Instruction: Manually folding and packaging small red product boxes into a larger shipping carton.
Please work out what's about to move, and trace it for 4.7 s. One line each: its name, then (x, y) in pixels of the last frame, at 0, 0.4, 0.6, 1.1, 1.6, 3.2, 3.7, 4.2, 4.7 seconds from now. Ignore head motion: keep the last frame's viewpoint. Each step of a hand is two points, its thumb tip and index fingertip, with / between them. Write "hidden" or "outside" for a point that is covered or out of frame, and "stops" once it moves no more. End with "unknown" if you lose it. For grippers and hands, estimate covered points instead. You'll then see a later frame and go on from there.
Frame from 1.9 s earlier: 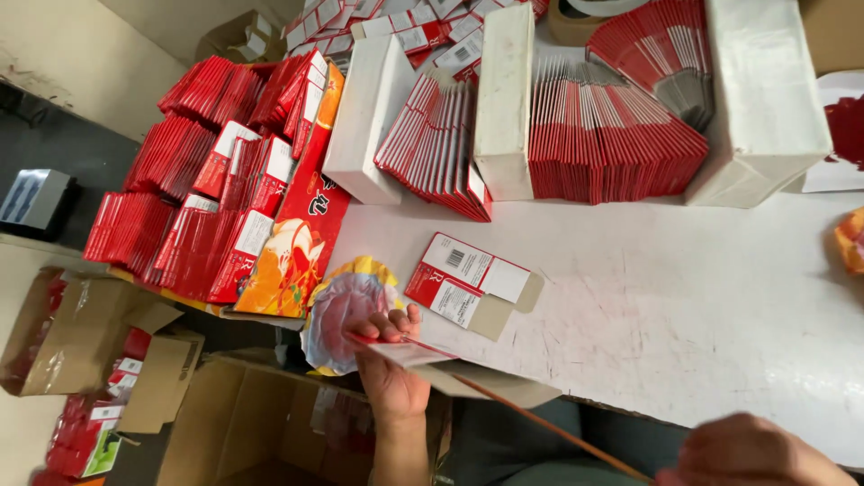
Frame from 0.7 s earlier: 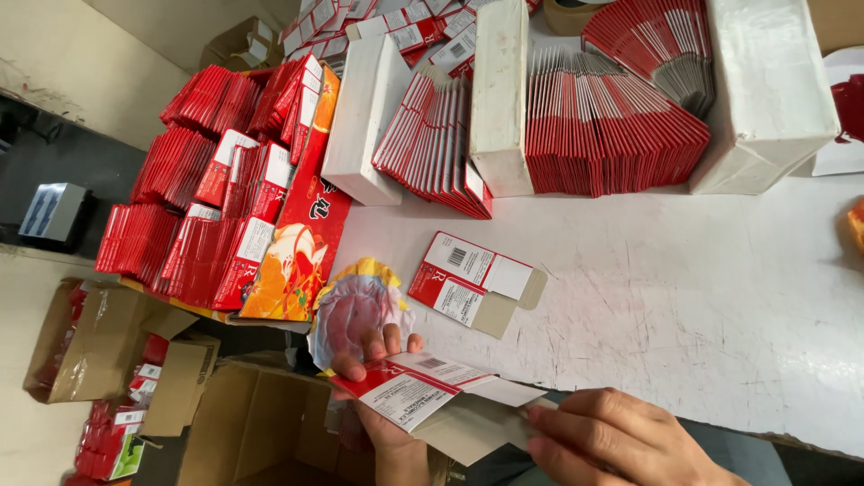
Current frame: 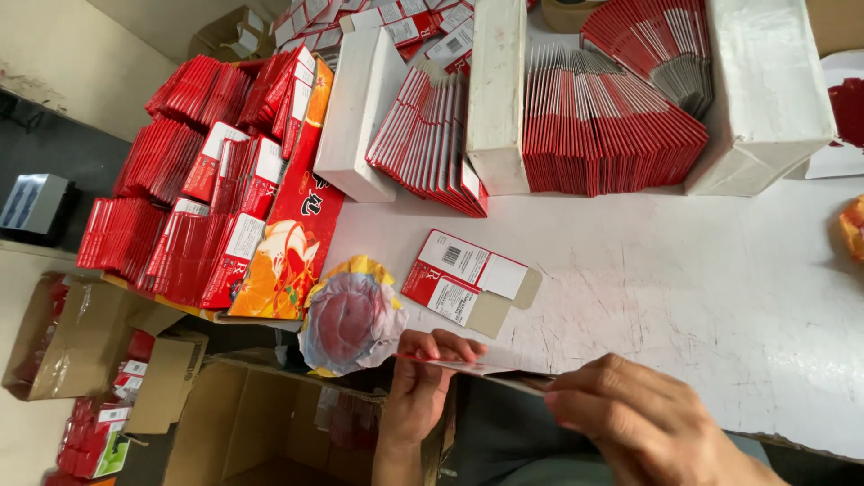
red and white product box: (466, 369) (516, 401) (506, 385) (436, 280) (438, 257) (629, 294) outside outside (566, 247)
thin wooden stick: (620, 394) (665, 387) (674, 373) (706, 293) (654, 261) (659, 280) stops
left hand: (436, 364)/(438, 355) (485, 432)/(457, 317) (482, 420)/(456, 316) (447, 339)/(401, 280) (467, 329)/(434, 273) (598, 364)/(613, 351) (738, 247)/(780, 221) (743, 147)/(769, 93) (400, 261)/(390, 243)
right hand: (573, 415)/(567, 398) (631, 393)/(617, 377) (653, 383)/(639, 362) (791, 286)/(781, 266) (734, 284)/(697, 273) (660, 355)/(679, 338) outside outside (680, 293)/(710, 264)

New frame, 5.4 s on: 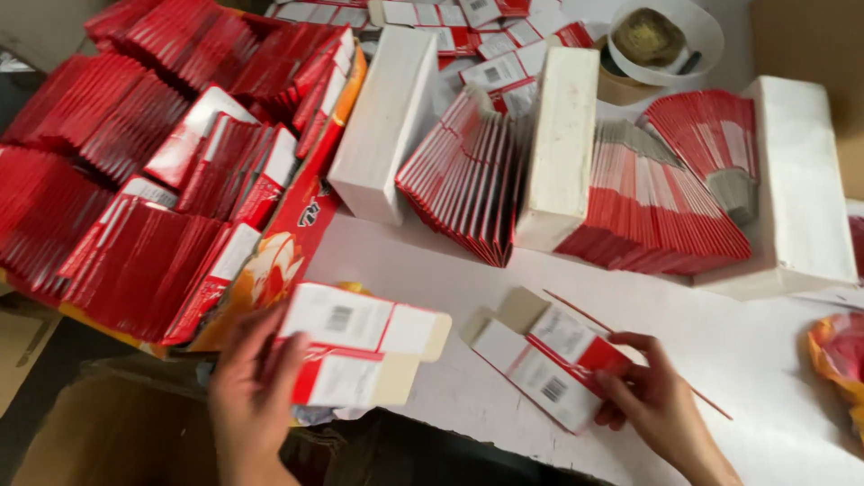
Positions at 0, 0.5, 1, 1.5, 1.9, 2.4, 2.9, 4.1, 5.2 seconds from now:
red and white product box: (551, 362) (596, 350) stops
red and white product box: (354, 346) (495, 386) (496, 345) (492, 348) (500, 347) (508, 368) (505, 373) (503, 374) (512, 378)
thin wooden stick: (637, 351) (637, 351) (637, 351) (648, 363) (624, 381) (562, 427) (572, 415) (580, 438) (608, 433)
left hand: (301, 337)/(286, 302) (455, 381)/(460, 309) (403, 322)/(475, 277) (389, 334)/(470, 287) (396, 345)/(459, 282) (398, 366)/(467, 293) (398, 368)/(458, 293) (389, 358)/(470, 304) (402, 350)/(493, 316)
right hand: (601, 371)/(610, 343) (571, 402)/(569, 350) (660, 399)/(672, 367) (753, 410)/(739, 397) unknown

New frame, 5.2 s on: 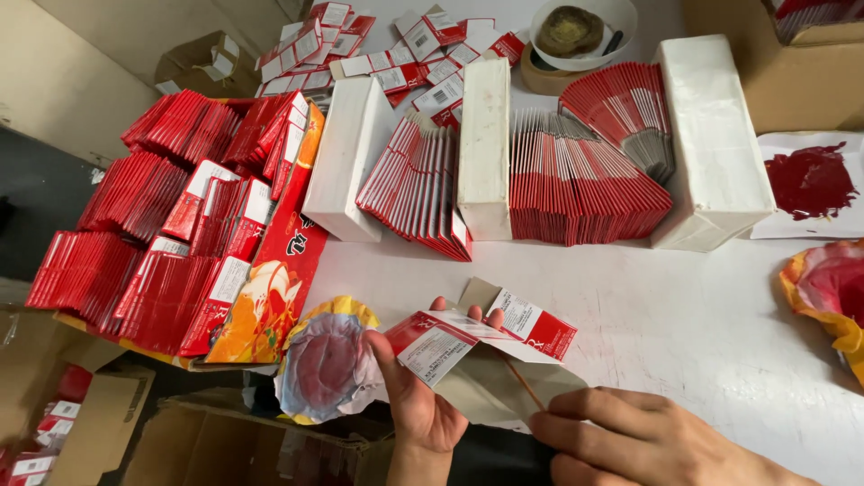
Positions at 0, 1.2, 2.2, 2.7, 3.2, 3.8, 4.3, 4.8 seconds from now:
red and white product box: (470, 358) (477, 370) (472, 381) (471, 386) (465, 388) stops
thin wooden stick: (529, 389) (554, 360) (539, 386) (537, 403) (550, 409) hidden hidden hidden
left hand: (366, 341)/(442, 303) (385, 335)/(475, 313) (378, 342)/(477, 320) (374, 337)/(471, 322) (374, 347)/(466, 334) (373, 352)/(469, 341) stops
right hand: outside/(564, 465) (626, 366)/(596, 374) (627, 381)/(592, 389) (626, 404)/(596, 408) (638, 441)/(603, 440) (600, 443)/(580, 436) (569, 438)/(575, 428) (586, 454)/(589, 429)

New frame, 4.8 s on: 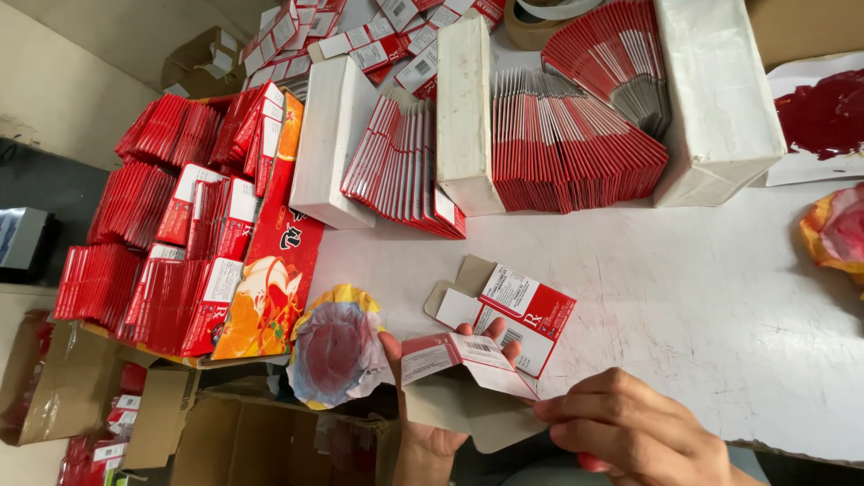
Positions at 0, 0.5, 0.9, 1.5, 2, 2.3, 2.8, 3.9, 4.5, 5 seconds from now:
red and white product box: (464, 381) (467, 383) (466, 387) (461, 391) (450, 383) (451, 381) (450, 390) (445, 383) (435, 388) (443, 387)
thin wooden stick: hidden hidden (520, 396) (521, 396) (530, 380) (525, 372) hidden (500, 353) (498, 383) (502, 352)
left hand: (378, 341)/(465, 330) (376, 344)/(462, 326) (377, 342)/(467, 328) (378, 344)/(456, 338) (358, 345)/(437, 329) (360, 347)/(439, 332) (360, 349)/(447, 335) (347, 372)/(424, 334) (347, 367)/(429, 318) (348, 371)/(431, 325)
right hand: (568, 446)/(569, 421) (575, 421)/(559, 417) (595, 401)/(564, 404) (604, 407)/(575, 412) (584, 408)/(557, 396) (570, 402)/(554, 363) (539, 393)/(538, 374) (546, 374)/(523, 345) (543, 395)/(518, 366) (551, 390)/(530, 359)

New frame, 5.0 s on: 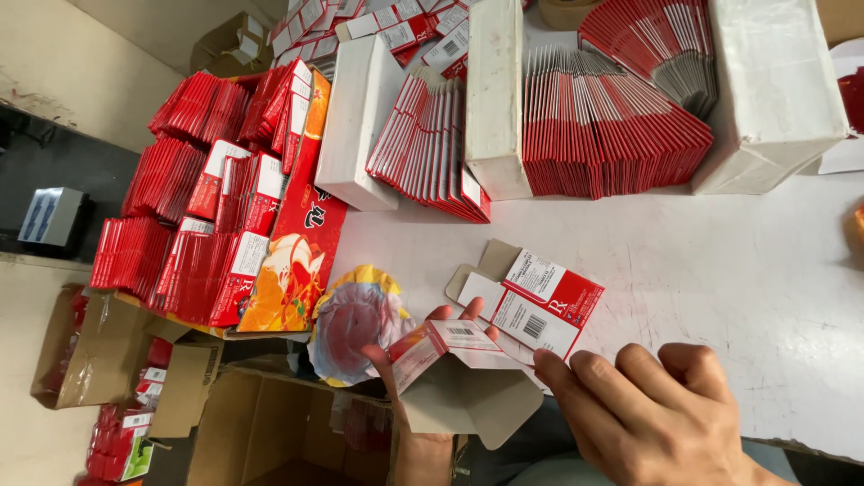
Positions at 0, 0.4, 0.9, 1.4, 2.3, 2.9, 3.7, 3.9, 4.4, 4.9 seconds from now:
red and white product box: (459, 374) (462, 373) (462, 377) (455, 380) (458, 380) (461, 378) (468, 383) (464, 389) (455, 394) (453, 396)
thin wooden stick: (520, 343) (521, 343) (526, 348) (526, 365) (531, 370) (534, 370) (539, 382) hidden hidden hidden
left hand: (365, 352)/(449, 312) (365, 357)/(444, 313) (363, 361)/(446, 315) (356, 361)/(442, 319) (357, 361)/(444, 320) (359, 358)/(447, 320) (364, 358)/(449, 321) (358, 362)/(446, 323) (357, 360)/(448, 329) (358, 358)/(438, 343)
right hand: (569, 384)/(549, 352) (557, 370)/(547, 344) (562, 375)/(556, 354) (557, 372)/(549, 354) (582, 390)/(560, 360) (579, 387)/(564, 358) (594, 412)/(573, 373) (572, 411)/(556, 375) (549, 417)/(545, 393) (569, 419)/(545, 400)

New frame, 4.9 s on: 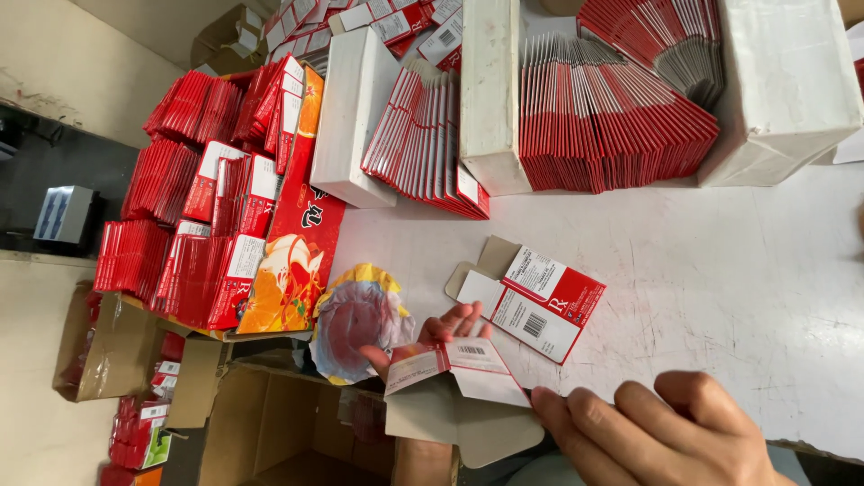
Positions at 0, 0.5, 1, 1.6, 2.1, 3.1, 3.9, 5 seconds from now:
red and white product box: (456, 393) (445, 390) (472, 430) (489, 436) (472, 433) (470, 441) (487, 457) (470, 372)
thin wooden stick: hidden (498, 413) (526, 410) (567, 406) (504, 406) (517, 414) hidden (574, 342)
left hand: (362, 355)/(442, 340) (376, 328)/(394, 328) (439, 347)/(475, 364) outside/(469, 352) outside/(464, 355) outside/(483, 378) outside/(502, 412) (466, 401)/(463, 384)
right hand: (573, 419)/(549, 401) (533, 434)/(530, 427) (528, 463)/(515, 443) (533, 391)/(518, 386) (564, 448)/(572, 431) (568, 448)/(569, 427) (559, 474)/(548, 421) (574, 335)/(564, 337)

